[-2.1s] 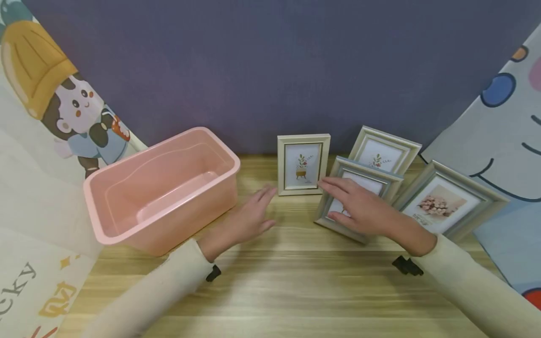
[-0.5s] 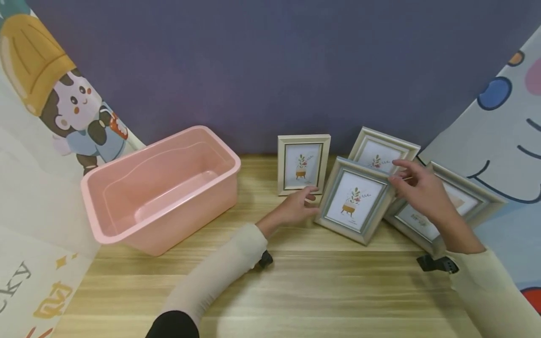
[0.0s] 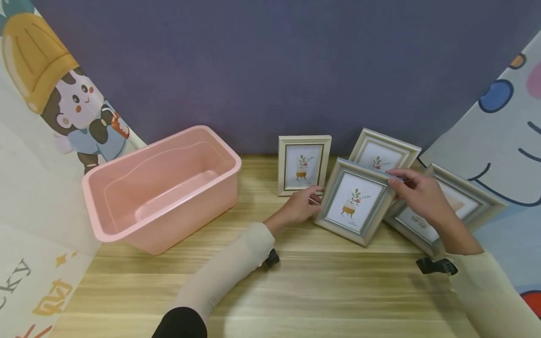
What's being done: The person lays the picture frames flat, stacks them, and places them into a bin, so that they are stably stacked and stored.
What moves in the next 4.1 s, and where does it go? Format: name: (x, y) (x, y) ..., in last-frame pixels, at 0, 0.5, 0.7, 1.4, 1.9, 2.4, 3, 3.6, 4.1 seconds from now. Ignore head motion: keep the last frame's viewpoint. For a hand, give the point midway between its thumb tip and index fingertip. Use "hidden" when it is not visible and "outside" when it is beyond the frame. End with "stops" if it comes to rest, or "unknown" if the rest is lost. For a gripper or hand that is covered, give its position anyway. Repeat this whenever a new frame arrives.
silver frame with plant print: (355, 202) (355, 202) (355, 203) (348, 209) (340, 222) (336, 224) (338, 217) (338, 209) (335, 210)
left hand: (328, 199) (328, 199) (329, 199) (322, 197) (315, 202) (312, 202) (307, 195) (295, 195) (299, 197)
right hand: (395, 177) (394, 177) (395, 177) (390, 181) (377, 197) (370, 195) (376, 191) (384, 190) (380, 192)

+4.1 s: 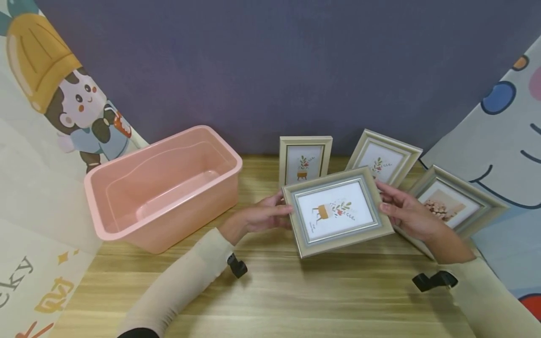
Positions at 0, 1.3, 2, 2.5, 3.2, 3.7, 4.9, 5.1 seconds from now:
silver frame with plant print: (335, 210) (328, 210) (319, 217) (309, 226) (297, 234) stops
left hand: (299, 198) (290, 195) (282, 198) (274, 206) (268, 214) stops
right hand: (381, 193) (374, 195) (361, 203) (350, 213) (336, 225) stops

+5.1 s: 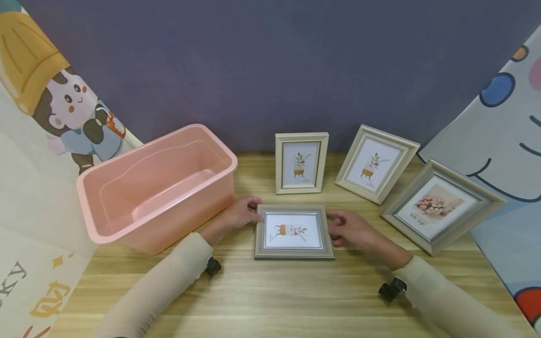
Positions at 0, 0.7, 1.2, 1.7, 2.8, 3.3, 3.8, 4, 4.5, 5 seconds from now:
cream frame with plant print: (300, 163) (300, 163) (300, 163) (300, 163) (300, 164) (301, 163) (304, 160) (304, 160) (307, 169) (308, 181)
left hand: (265, 210) (270, 185) (277, 179) (280, 179) (281, 182) (279, 179) (278, 172) stops
right hand: (331, 223) (337, 185) (341, 153) (335, 135) (326, 134) (327, 134) (335, 132) (337, 134) (345, 148) (347, 164)

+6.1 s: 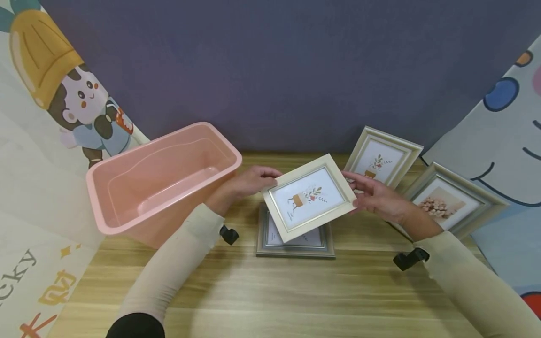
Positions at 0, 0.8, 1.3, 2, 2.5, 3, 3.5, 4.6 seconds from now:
cream frame with plant print: (309, 197) (312, 192) (314, 192) (312, 192) (311, 193) (307, 196) (304, 205) (296, 224)
left hand: (283, 180) (278, 176) (277, 179) (275, 177) (274, 177) (272, 181) (270, 189) (267, 203)
right hand: (349, 187) (354, 188) (357, 189) (356, 191) (352, 192) (348, 197) (342, 209) (335, 227)

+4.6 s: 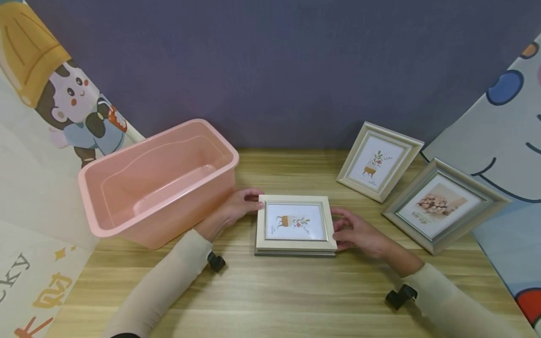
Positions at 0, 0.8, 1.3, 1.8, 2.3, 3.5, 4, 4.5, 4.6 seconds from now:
left hand: (266, 201) (265, 202) (265, 202) (265, 202) (277, 185) (343, 196) (368, 201) (383, 199) (388, 200)
right hand: (334, 225) (333, 227) (332, 227) (332, 226) (347, 211) (437, 171) (487, 171) (502, 181) (500, 182)

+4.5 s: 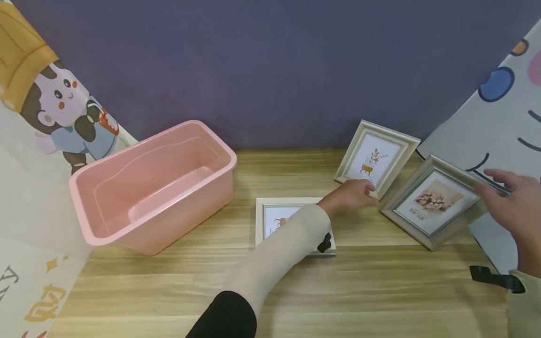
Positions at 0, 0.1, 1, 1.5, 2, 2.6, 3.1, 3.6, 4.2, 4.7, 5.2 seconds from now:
silver frame with pink bouquet photo: (435, 201) (435, 201) (438, 201) (437, 202) (437, 203) (437, 203) (443, 200) (450, 193) (428, 187) (410, 188) (379, 193)
left hand: (381, 197) (386, 197) (404, 199) (403, 197) (399, 199) (399, 199) (402, 198) (406, 192) (387, 178) (370, 171) (344, 172)
right hand: (497, 176) (495, 178) (498, 182) (499, 183) (498, 183) (499, 185) (507, 180) (518, 167) (495, 169) (471, 172) (432, 178)

